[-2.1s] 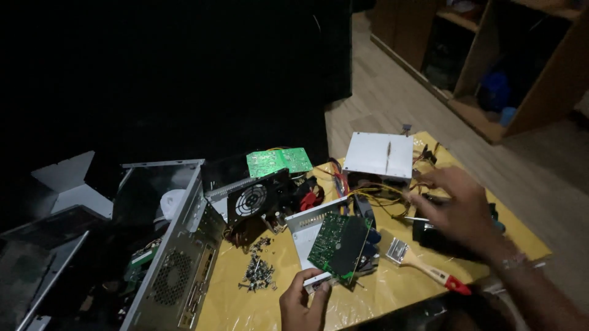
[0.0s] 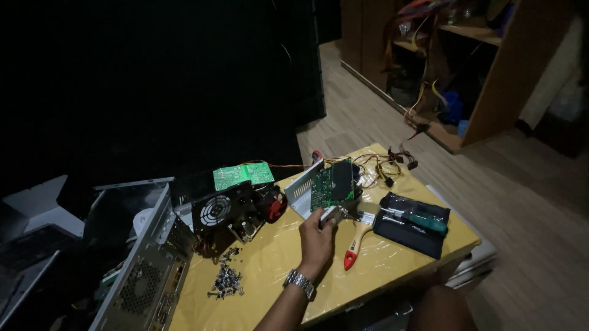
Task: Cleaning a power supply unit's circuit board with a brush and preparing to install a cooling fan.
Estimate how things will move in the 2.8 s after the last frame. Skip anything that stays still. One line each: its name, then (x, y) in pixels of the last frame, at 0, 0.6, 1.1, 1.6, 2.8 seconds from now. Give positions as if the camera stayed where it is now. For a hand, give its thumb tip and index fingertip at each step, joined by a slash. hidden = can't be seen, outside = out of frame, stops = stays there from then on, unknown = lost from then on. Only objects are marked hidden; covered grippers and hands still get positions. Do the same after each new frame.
white power supply box with cables: hidden hidden (379, 226) (293, 279) (292, 270)
paintbrush with red-tipped wooden handle: (358, 238) (358, 238) (311, 281) (237, 322) (185, 299)
left hand: (334, 219)/(332, 224) (352, 234)/(340, 230) (316, 302)/(313, 297) outside (193, 324)/(186, 330)

